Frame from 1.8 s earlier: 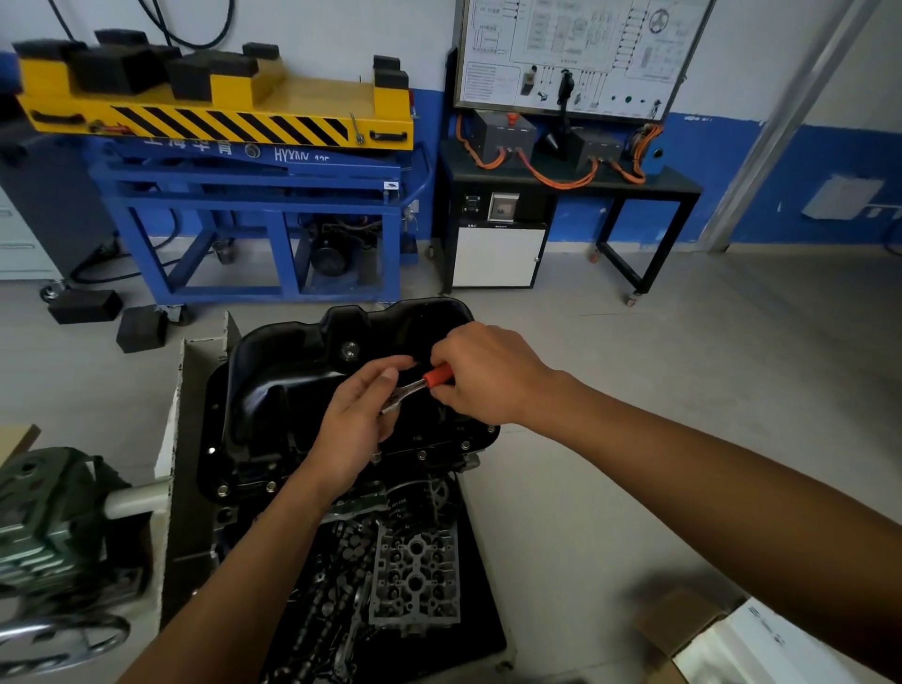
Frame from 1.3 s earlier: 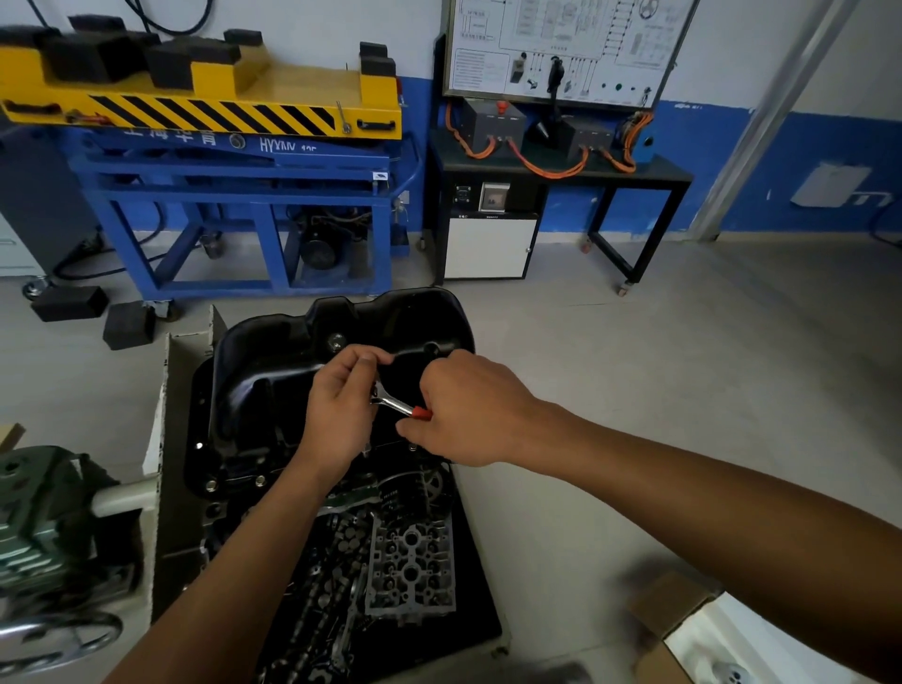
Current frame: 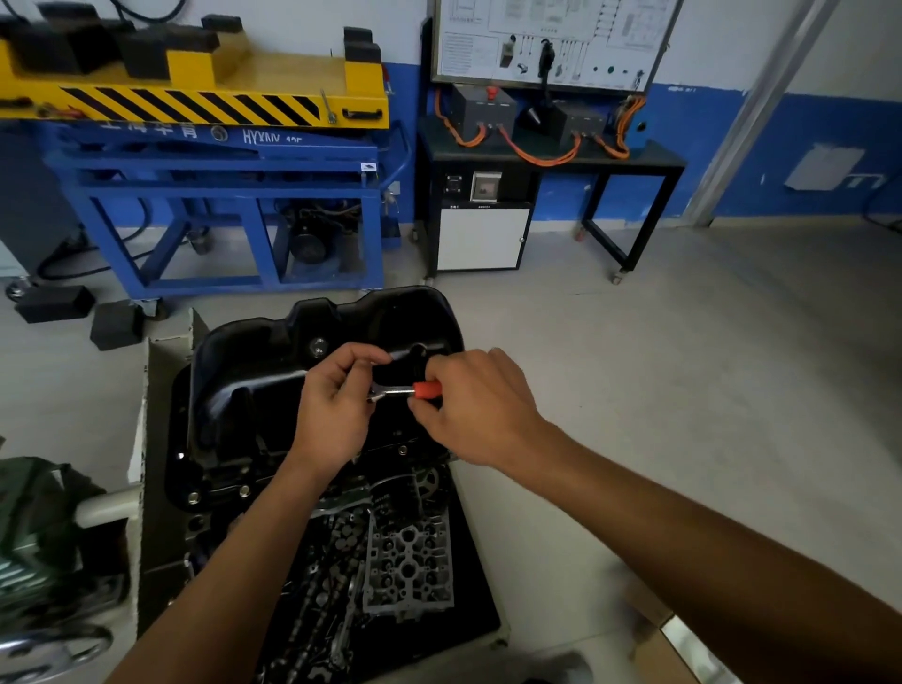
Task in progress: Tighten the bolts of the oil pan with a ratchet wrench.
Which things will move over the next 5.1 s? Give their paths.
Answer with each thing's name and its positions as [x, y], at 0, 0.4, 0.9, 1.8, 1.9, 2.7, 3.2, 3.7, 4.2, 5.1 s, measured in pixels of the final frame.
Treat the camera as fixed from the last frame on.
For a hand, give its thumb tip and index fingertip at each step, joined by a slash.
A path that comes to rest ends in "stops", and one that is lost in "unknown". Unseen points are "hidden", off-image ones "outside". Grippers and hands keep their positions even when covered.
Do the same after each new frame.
red-handled ratchet wrench: [417, 391] [415, 390] [346, 391] [339, 429] [348, 424] [324, 476] [332, 387] [322, 496] [346, 390] [336, 464]
left hand: [361, 360]/[389, 363] [382, 367]/[396, 381] [286, 358]/[315, 377] [275, 383]/[302, 397] [283, 383]/[309, 396] [284, 389]/[314, 390] [290, 382]/[320, 358] [316, 372]/[351, 378] [311, 373]/[348, 363] [289, 379]/[327, 396]
right hand: [410, 395]/[437, 397] [416, 399]/[421, 392] [347, 408]/[354, 397] [337, 437]/[383, 449] [345, 434]/[389, 444] [307, 504]/[377, 480] [332, 391]/[358, 392] [284, 492]/[366, 501] [346, 393]/[364, 392] [304, 457]/[359, 462]

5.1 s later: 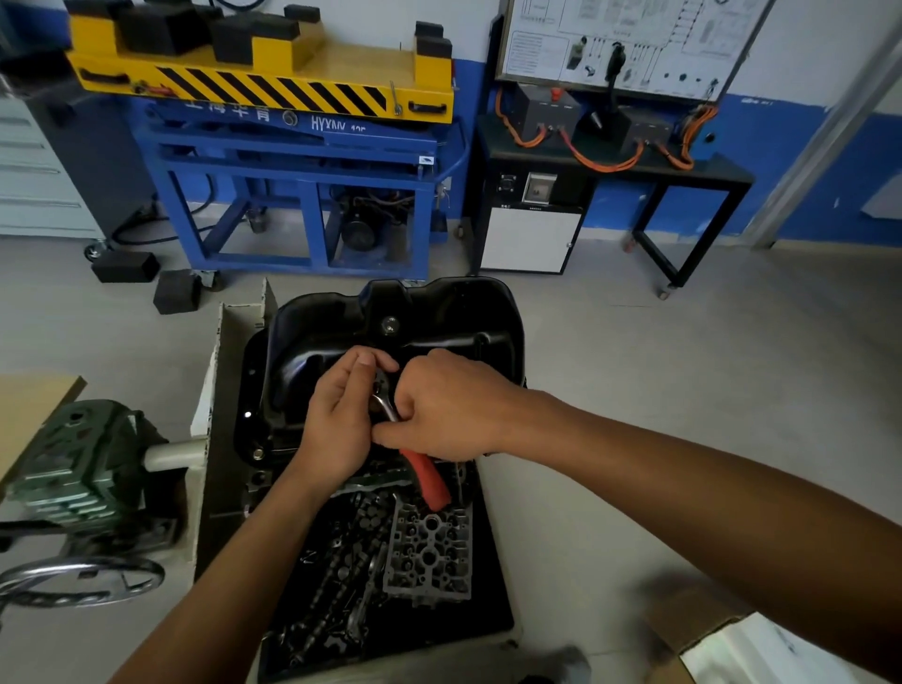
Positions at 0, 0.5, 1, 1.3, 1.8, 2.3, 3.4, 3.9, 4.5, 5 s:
red-handled ratchet wrench: [403, 437] [416, 375] [413, 367] [397, 432] [410, 423] [416, 357] [412, 423] [422, 363] [416, 425] [413, 362]
left hand: [366, 352]/[396, 372] [378, 357]/[409, 354] [382, 354]/[397, 334] [381, 348]/[400, 355] [381, 353]/[400, 357] [387, 348]/[411, 340] [383, 351]/[408, 350] [397, 374]/[419, 364] [354, 345]/[397, 380] [379, 355]/[416, 353]
right hand: [375, 427]/[428, 437] [406, 381]/[422, 375] [399, 370]/[427, 369] [361, 433]/[431, 444] [398, 438]/[443, 448] [420, 350]/[430, 353] [400, 436]/[438, 439] [430, 357]/[432, 364] [371, 405]/[428, 415] [414, 360]/[417, 354]

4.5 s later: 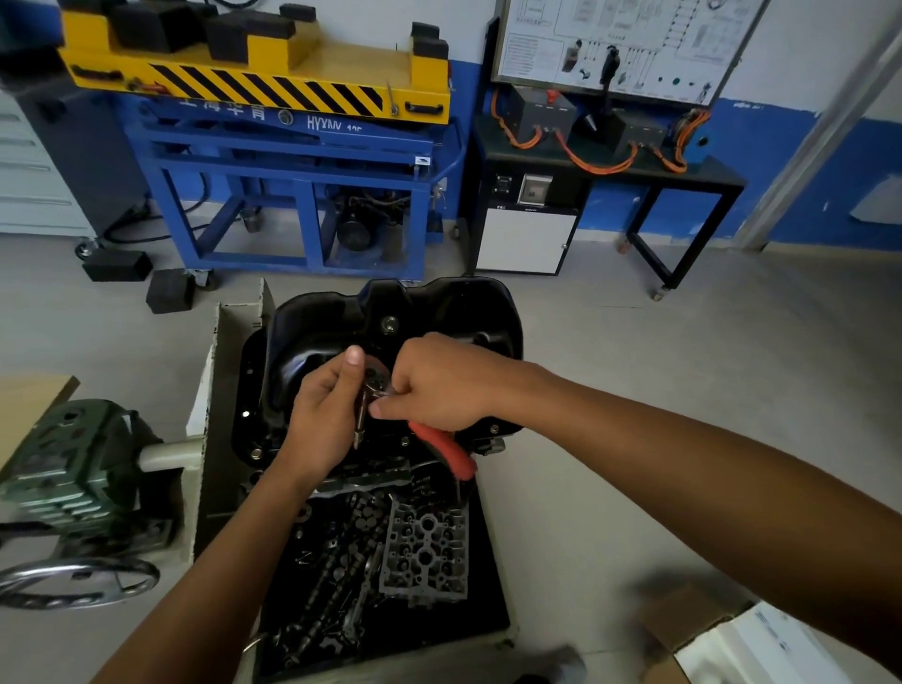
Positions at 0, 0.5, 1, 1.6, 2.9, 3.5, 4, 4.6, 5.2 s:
red-handled ratchet wrench: [416, 424] [413, 362] [405, 364] [390, 440] [396, 438] [409, 379] [402, 380] [420, 410] [401, 359]
left hand: [354, 344]/[398, 379] [380, 355]/[416, 353] [342, 341]/[376, 352] [345, 335]/[388, 349] [365, 334]/[392, 357] [381, 339]/[417, 337] [384, 345]/[397, 337] [375, 349]/[406, 344] [376, 346]/[397, 332]
right hand: [371, 404]/[429, 414] [414, 359]/[417, 353] [402, 375]/[432, 360] [356, 450]/[424, 452] [362, 420]/[426, 431] [416, 371]/[436, 373] [386, 388]/[429, 389] [408, 428]/[456, 417] [395, 364]/[414, 362]

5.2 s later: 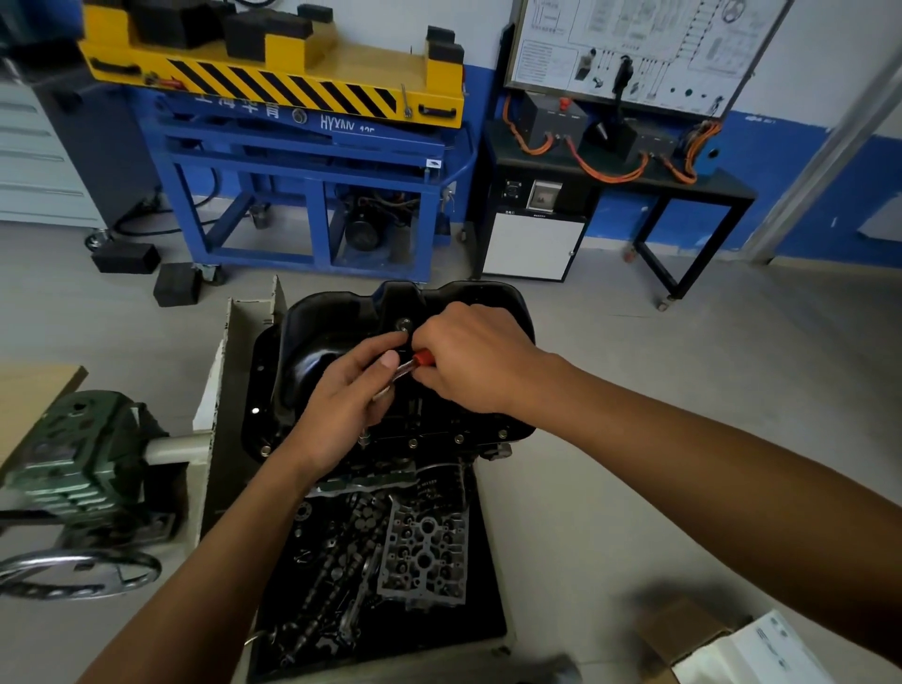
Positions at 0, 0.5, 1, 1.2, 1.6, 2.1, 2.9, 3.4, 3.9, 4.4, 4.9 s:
red-handled ratchet wrench: [416, 361] [396, 439] [425, 400] [424, 373] [430, 378] [388, 449] [413, 361] [412, 438] [428, 407] [427, 366] [409, 431]
left hand: [392, 348]/[412, 334] [371, 342]/[396, 363] [382, 353]/[410, 361] [397, 362]/[428, 356] [399, 355]/[427, 360] [375, 344]/[403, 367] [384, 355]/[416, 354] [382, 348]/[405, 368] [388, 355]/[415, 357] [402, 354]/[413, 346] [388, 344]/[409, 364]
right hand: [409, 366]/[429, 364] [360, 438]/[429, 446] [415, 411]/[455, 404] [421, 376]/[440, 373] [417, 386]/[436, 383] [361, 464]/[421, 462] [415, 355]/[426, 360] [384, 437]/[440, 445] [422, 418]/[454, 416] [421, 367]/[444, 369] [379, 428]/[434, 433]

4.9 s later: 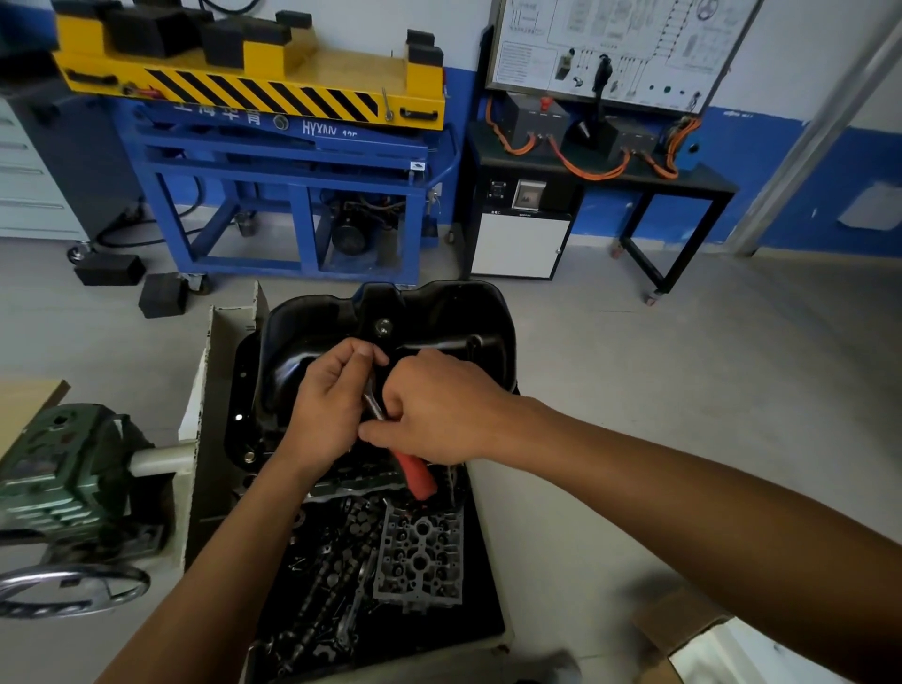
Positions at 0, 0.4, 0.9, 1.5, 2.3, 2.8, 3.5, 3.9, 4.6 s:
red-handled ratchet wrench: [389, 430] [410, 404] [397, 361] [376, 434] [401, 365] [377, 438] [405, 369] [401, 401] [403, 435]
left hand: [367, 345]/[388, 364] [369, 350]/[393, 362] [363, 351]/[395, 344] [350, 335]/[379, 354] [368, 346]/[397, 340] [352, 343]/[374, 354] [363, 359]/[397, 348] [350, 349]/[381, 354] [360, 358]/[393, 349]
right hand: [358, 429]/[412, 431] [400, 419]/[435, 408] [389, 361]/[404, 360] [345, 448]/[407, 443] [394, 366]/[414, 369] [349, 455]/[408, 455] [403, 373]/[413, 365] [396, 408]/[439, 416] [391, 448]/[442, 450]

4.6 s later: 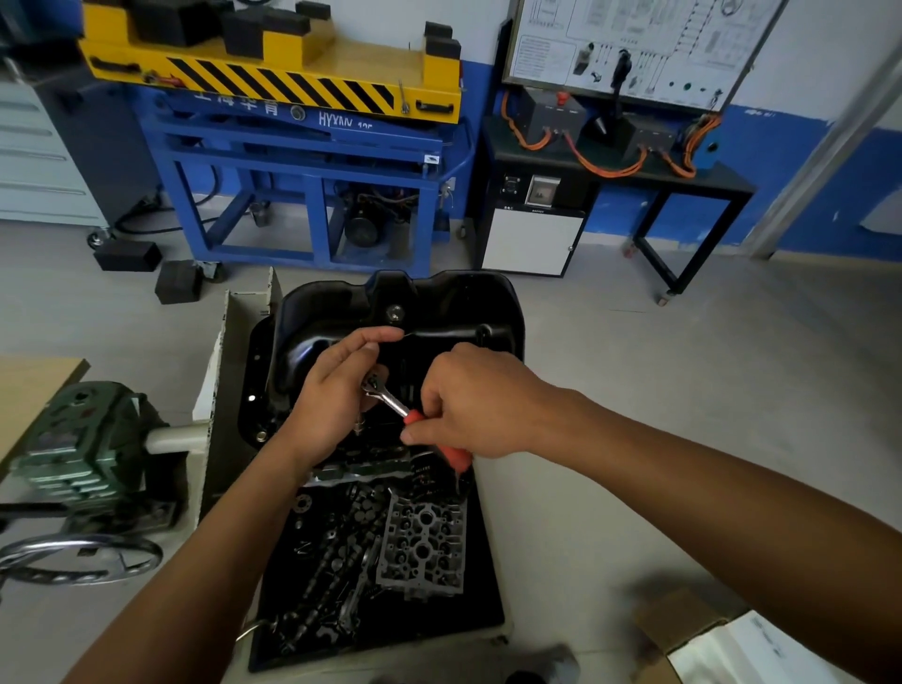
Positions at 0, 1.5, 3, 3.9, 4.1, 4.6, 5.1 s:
red-handled ratchet wrench: [411, 417] [406, 420] [415, 405] [417, 378] [396, 417] [419, 387] [413, 355]
left hand: [372, 342]/[404, 334] [379, 338]/[403, 353] [389, 336]/[411, 341] [377, 334]/[396, 348] [387, 336]/[406, 352] [379, 335]/[402, 349] [387, 347]/[409, 345]
right hand: [399, 429]/[449, 433] [390, 427]/[439, 435] [402, 415]/[441, 416] [399, 383]/[437, 386] [360, 419]/[422, 420] [404, 395]/[433, 394] [404, 360]/[419, 359]

